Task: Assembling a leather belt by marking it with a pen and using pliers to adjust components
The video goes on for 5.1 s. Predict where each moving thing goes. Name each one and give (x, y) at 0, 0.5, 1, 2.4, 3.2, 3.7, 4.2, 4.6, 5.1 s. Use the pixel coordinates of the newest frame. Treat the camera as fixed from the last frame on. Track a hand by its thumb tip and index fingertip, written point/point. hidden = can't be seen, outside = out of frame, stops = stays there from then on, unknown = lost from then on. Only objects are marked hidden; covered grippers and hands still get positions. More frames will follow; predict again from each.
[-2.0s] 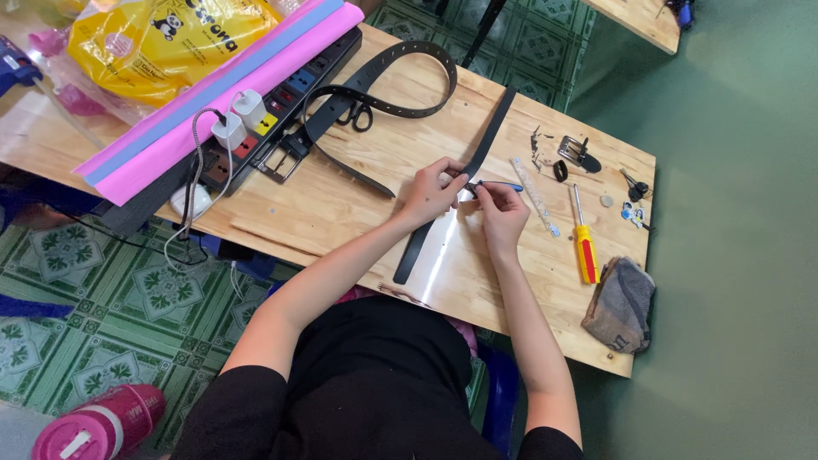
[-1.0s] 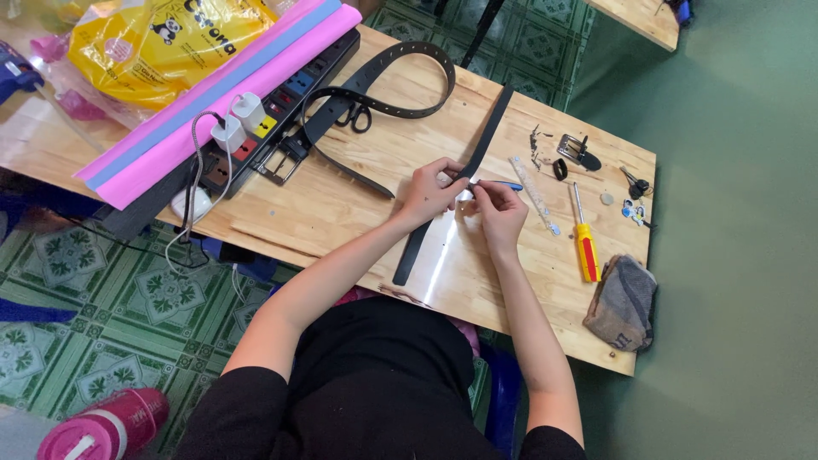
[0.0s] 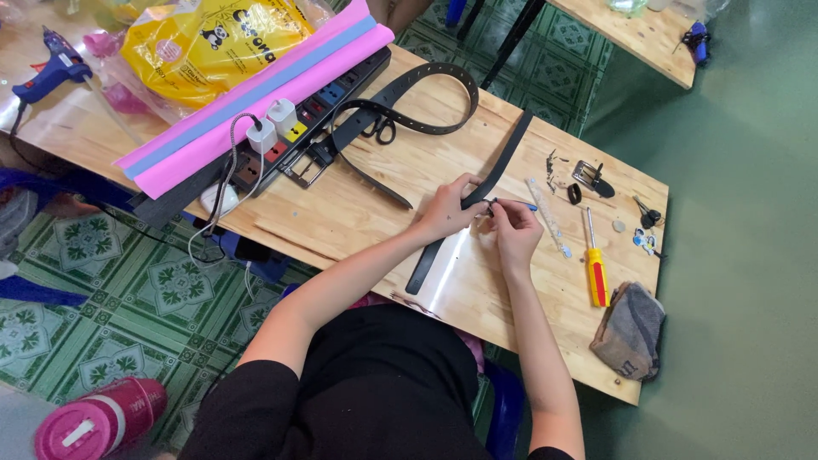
left hand: (483, 203)/(482, 186) (484, 203)/(482, 191) (482, 203)/(475, 193) (481, 211)/(476, 201) stops

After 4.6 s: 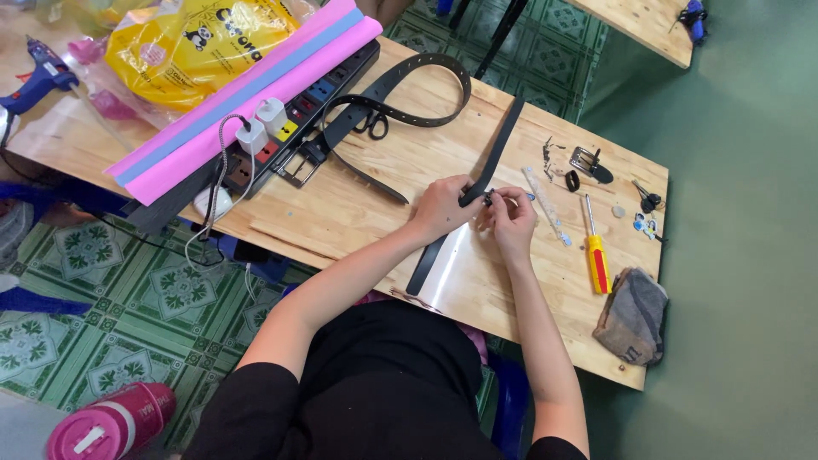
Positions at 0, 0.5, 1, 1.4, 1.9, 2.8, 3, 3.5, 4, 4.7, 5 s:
left hand: (479, 201)/(473, 194) (477, 199)/(473, 193) (479, 200)/(473, 194) (479, 200)/(473, 195) (480, 202)/(474, 196) (481, 195)/(470, 197) (478, 187)/(463, 201) (480, 183)/(486, 185) (485, 194)/(483, 182) stops
right hand: (495, 194)/(496, 192) (493, 195)/(493, 195) (496, 194)/(495, 193) (496, 196)/(499, 194) (505, 206)/(500, 190) (510, 193)/(500, 187) (497, 195)/(501, 186) (506, 195)/(500, 188) (498, 195)/(518, 174) (489, 198)/(494, 190) (491, 197)/(495, 188)

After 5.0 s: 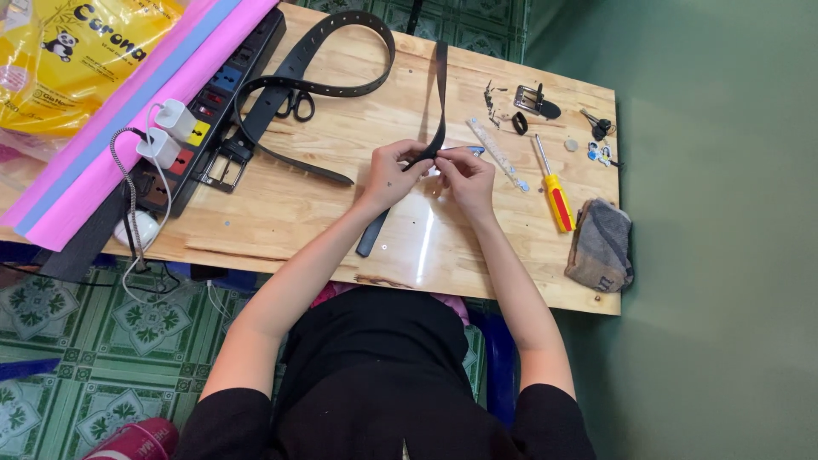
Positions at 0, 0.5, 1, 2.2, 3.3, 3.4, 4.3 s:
narrow black leather strap: (426, 155) (424, 158) (423, 159) (428, 164) (425, 163) (426, 165) (426, 174)
left hand: (430, 161)/(431, 148) (429, 163)/(434, 148) (429, 165)/(436, 153) (431, 170)/(438, 160) (427, 171)/(435, 160) (428, 173)/(434, 164) (424, 183)/(429, 177)
right hand: (437, 159)/(439, 149) (437, 158)/(437, 153) (437, 158)/(437, 154) (436, 165)/(460, 123) (433, 162)/(432, 146) (434, 164)/(435, 148) (432, 179)/(431, 168)

